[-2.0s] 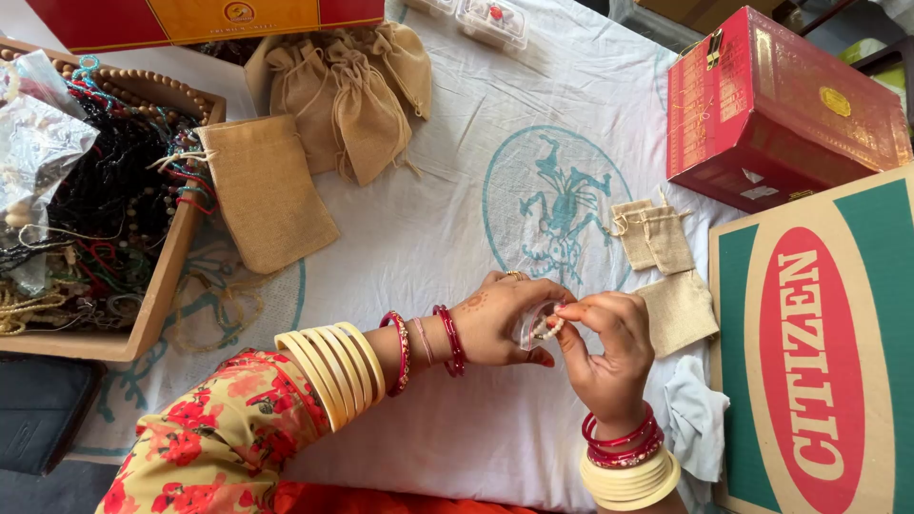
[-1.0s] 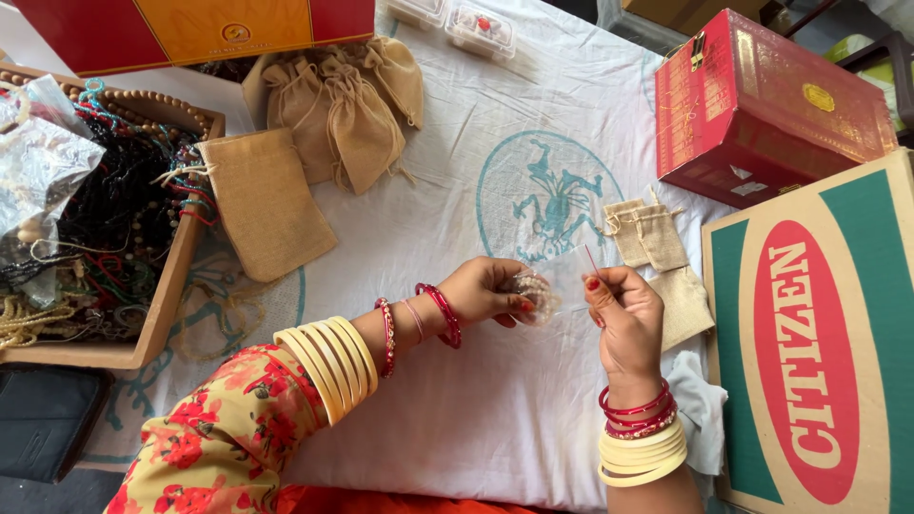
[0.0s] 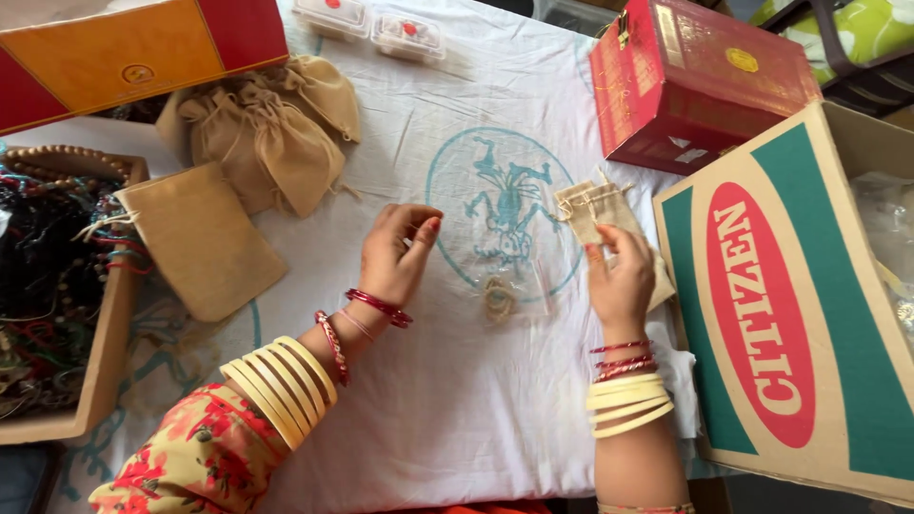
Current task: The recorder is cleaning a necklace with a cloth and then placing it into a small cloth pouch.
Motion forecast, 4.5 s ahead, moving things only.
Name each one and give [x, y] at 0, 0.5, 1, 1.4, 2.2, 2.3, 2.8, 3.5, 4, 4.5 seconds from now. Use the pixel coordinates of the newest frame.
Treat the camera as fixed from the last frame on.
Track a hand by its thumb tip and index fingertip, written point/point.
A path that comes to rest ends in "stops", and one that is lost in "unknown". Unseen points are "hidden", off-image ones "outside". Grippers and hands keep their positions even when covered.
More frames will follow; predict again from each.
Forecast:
small clear plastic bag with coiled beads: [498, 297] [498, 297] [498, 297] [494, 294] [485, 288] [485, 288] [523, 269] [503, 286] [478, 310] [490, 307]
small beige drawstring pouch: [614, 216] [605, 269] [464, 280] [479, 283] [454, 264] [454, 265] [468, 273] [472, 298] [466, 307] [471, 320]
left hand: [438, 221]/[439, 215] [443, 235]/[450, 232] [462, 270]/[463, 248] [472, 293]/[488, 253] [452, 270]/[460, 233] [447, 277]/[461, 238] [459, 287]/[472, 244] [489, 331]/[491, 265] [481, 339]/[494, 290] [482, 360]/[495, 312]
right hand: [580, 247]/[595, 226] [620, 234]/[623, 226] [484, 290]/[495, 270] [491, 289]/[491, 288] [492, 282]/[501, 241] [487, 294]/[496, 249] [527, 276]/[526, 245] [526, 295]/[526, 293] [495, 317]/[497, 317] [484, 307]/[489, 298]

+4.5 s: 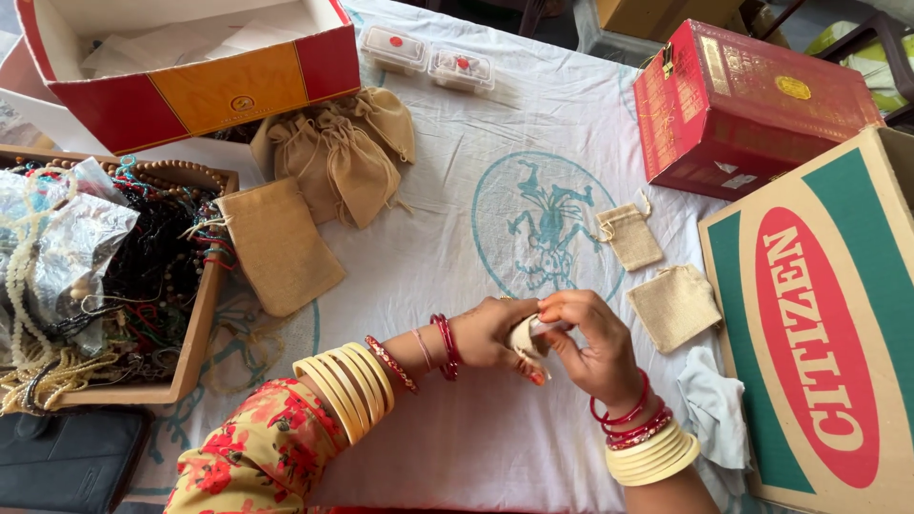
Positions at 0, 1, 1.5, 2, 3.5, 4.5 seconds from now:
small clear plastic bag with coiled beads: [546, 327] [564, 291] hidden hidden hidden hidden
small beige drawstring pouch: [526, 340] [538, 303] [526, 314] [522, 299] [424, 181] [412, 169]
large tan burlap pouch: [281, 246] [281, 246] [281, 246] [281, 246] [281, 246] [304, 259]
left hand: [536, 379]/[549, 334] [542, 350]/[558, 290] [533, 329]/[552, 302] [522, 291]/[519, 273] [420, 175]/[405, 153] [255, 198]/[243, 185]
right hand: [540, 327]/[545, 318] [559, 310]/[586, 291] [539, 332]/[546, 306] [553, 308]/[553, 300] [574, 307]/[563, 292] [557, 305]/[547, 292]

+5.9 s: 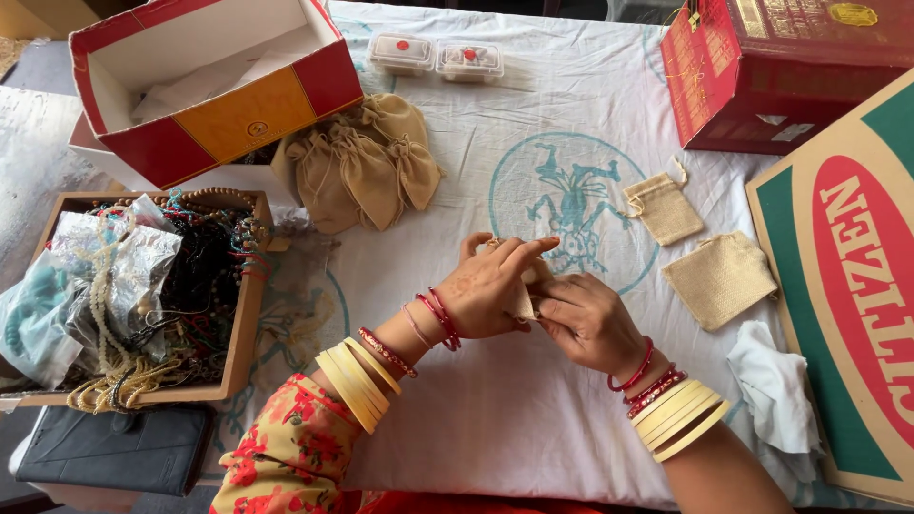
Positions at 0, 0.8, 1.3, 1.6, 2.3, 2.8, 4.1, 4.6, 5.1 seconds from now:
large tan burlap pouch: [528, 288] [529, 297] [546, 328] [496, 327] [495, 306] stops
small clear plastic bag: hidden hidden [588, 280] [490, 205] [366, 234] [304, 248] [490, 298] outside [233, 72]
left hand: [527, 334]/[554, 237] [514, 355]/[537, 240] [558, 307]/[576, 251] [448, 214]/[447, 213] [332, 259]/[307, 260] [277, 236]/[273, 253] [343, 280]/[345, 252] [392, 307]/[400, 292] [416, 365]/[411, 359]
right hand: [539, 318]/[536, 307] [581, 298]/[567, 301] [610, 296]/[595, 275] [529, 336]/[520, 284] [526, 342]/[510, 303] [524, 344]/[509, 303] [533, 301]/[516, 295] [252, 10]/outside [229, 245]/[231, 243]

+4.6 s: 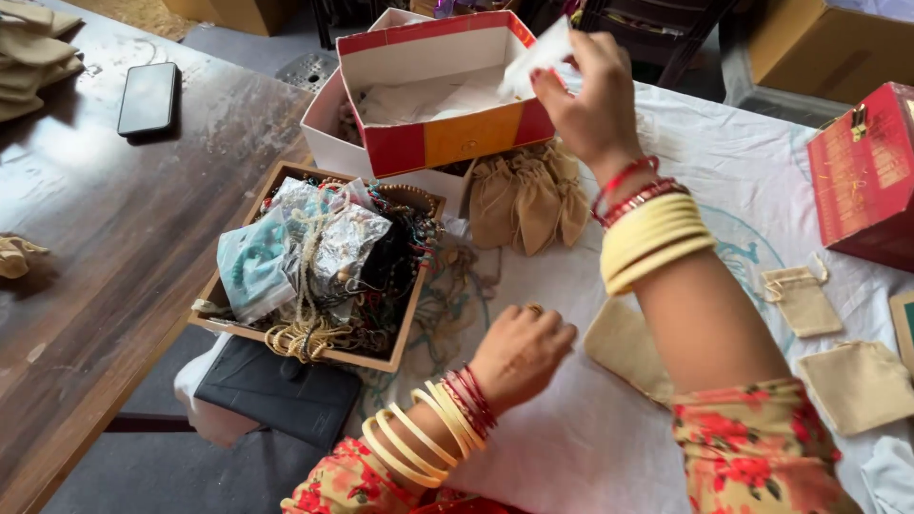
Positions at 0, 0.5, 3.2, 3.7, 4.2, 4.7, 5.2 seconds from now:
large tan burlap pouch: [628, 347] [628, 347] [815, 300] [583, 283] [482, 342] stops
small clear plastic bag: [537, 63] [463, 121] stops
thin brown bead necklace: hidden hidden [804, 343] [804, 343] [804, 343] [804, 343] [683, 365]
pale blue-white cleaning cloth: [888, 471] [888, 471] [888, 471] [888, 471] [888, 471] [879, 436] [645, 349]
left hand: [555, 344]/[563, 333] [563, 404]/[557, 398] unknown
right hand: [537, 79]/[544, 59] [450, 257]/[453, 255] [847, 316]/[885, 292] [627, 297]/[627, 293] [763, 413]/[767, 371] [851, 431]/[889, 401] [669, 373]/[640, 348]

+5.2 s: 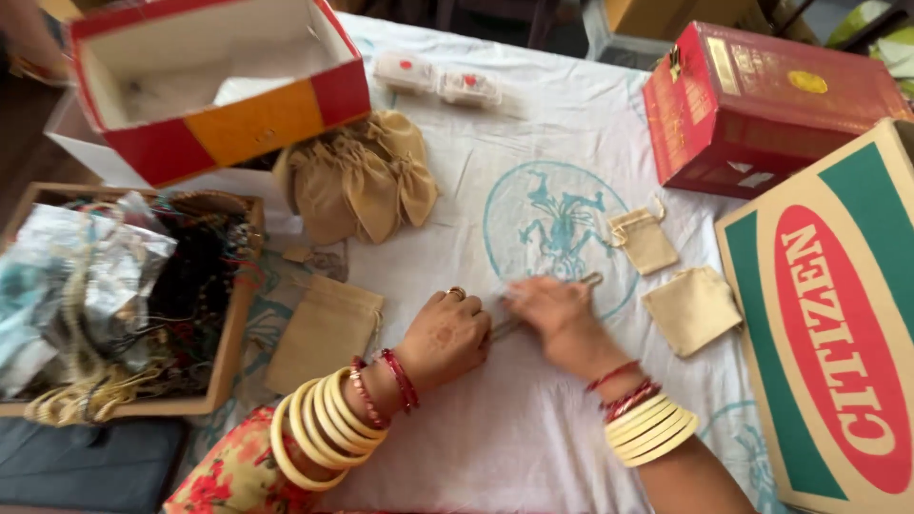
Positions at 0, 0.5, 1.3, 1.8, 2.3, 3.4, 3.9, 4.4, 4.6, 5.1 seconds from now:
thin brown bead necklace: [510, 324] [524, 279] [505, 310] [511, 313] [516, 315] [534, 322] [529, 293] [500, 335] [494, 339] [493, 344]
pale blue-white cleaning cloth: [511, 300] [483, 321] [539, 278] [534, 271] [545, 278] [593, 287] [480, 317] [513, 303] [489, 304] [499, 312]
left hand: [481, 339]/[476, 337] [473, 383]/[463, 379] [474, 384]/[463, 384] [474, 379]/[464, 377] [473, 378]/[463, 376] [484, 370]/[478, 364] [467, 362]/[472, 354] [473, 394]/[468, 396] [472, 394]/[463, 395] [469, 410]/[461, 412]
right hand: [541, 318]/[509, 299] [520, 343]/[480, 324] [562, 290]/[548, 277] [559, 290]/[540, 279] [566, 295]/[546, 283] [600, 289]/[601, 289] [525, 344]/[498, 316] [539, 316]/[541, 287] [528, 331]/[508, 315] [541, 339]/[510, 318]

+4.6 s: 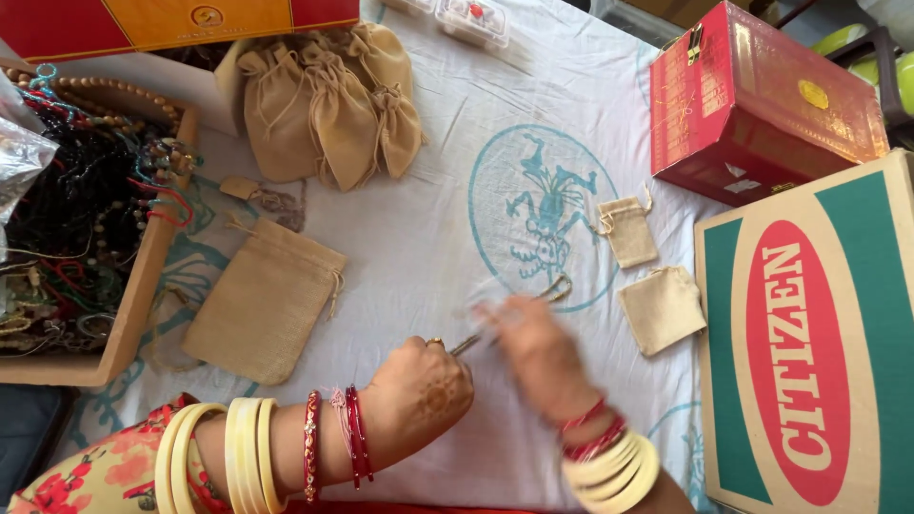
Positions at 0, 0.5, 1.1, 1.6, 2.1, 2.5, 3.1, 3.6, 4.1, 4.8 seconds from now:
thin brown bead necklace: [478, 337] [476, 342] [504, 332] [515, 328] [498, 323] [481, 266] [499, 330] [537, 292] [543, 299] [528, 326]
pale blue-white cleaning cloth: [488, 303] [501, 314] [561, 296] [572, 294] [553, 340] [561, 305] [510, 310] [486, 336] [486, 336] [583, 269]
left hand: [440, 392]/[430, 392] [435, 409]/[425, 410] [436, 405]/[423, 411] [436, 368]/[428, 368] [421, 295]/[418, 297] [490, 424]/[511, 333] [481, 455]/[486, 370] [480, 457]/[484, 375] [481, 427]/[486, 366] [470, 402]/[488, 360]
right hand: [511, 328]/[491, 308] [521, 338]/[492, 311] [573, 308]/[558, 279] [588, 306]/[573, 283] [561, 345]/[543, 325] [564, 306]/[556, 277] [536, 319]/[509, 306] [507, 344]/[482, 332] [512, 338]/[494, 328] [578, 289]/[567, 272]

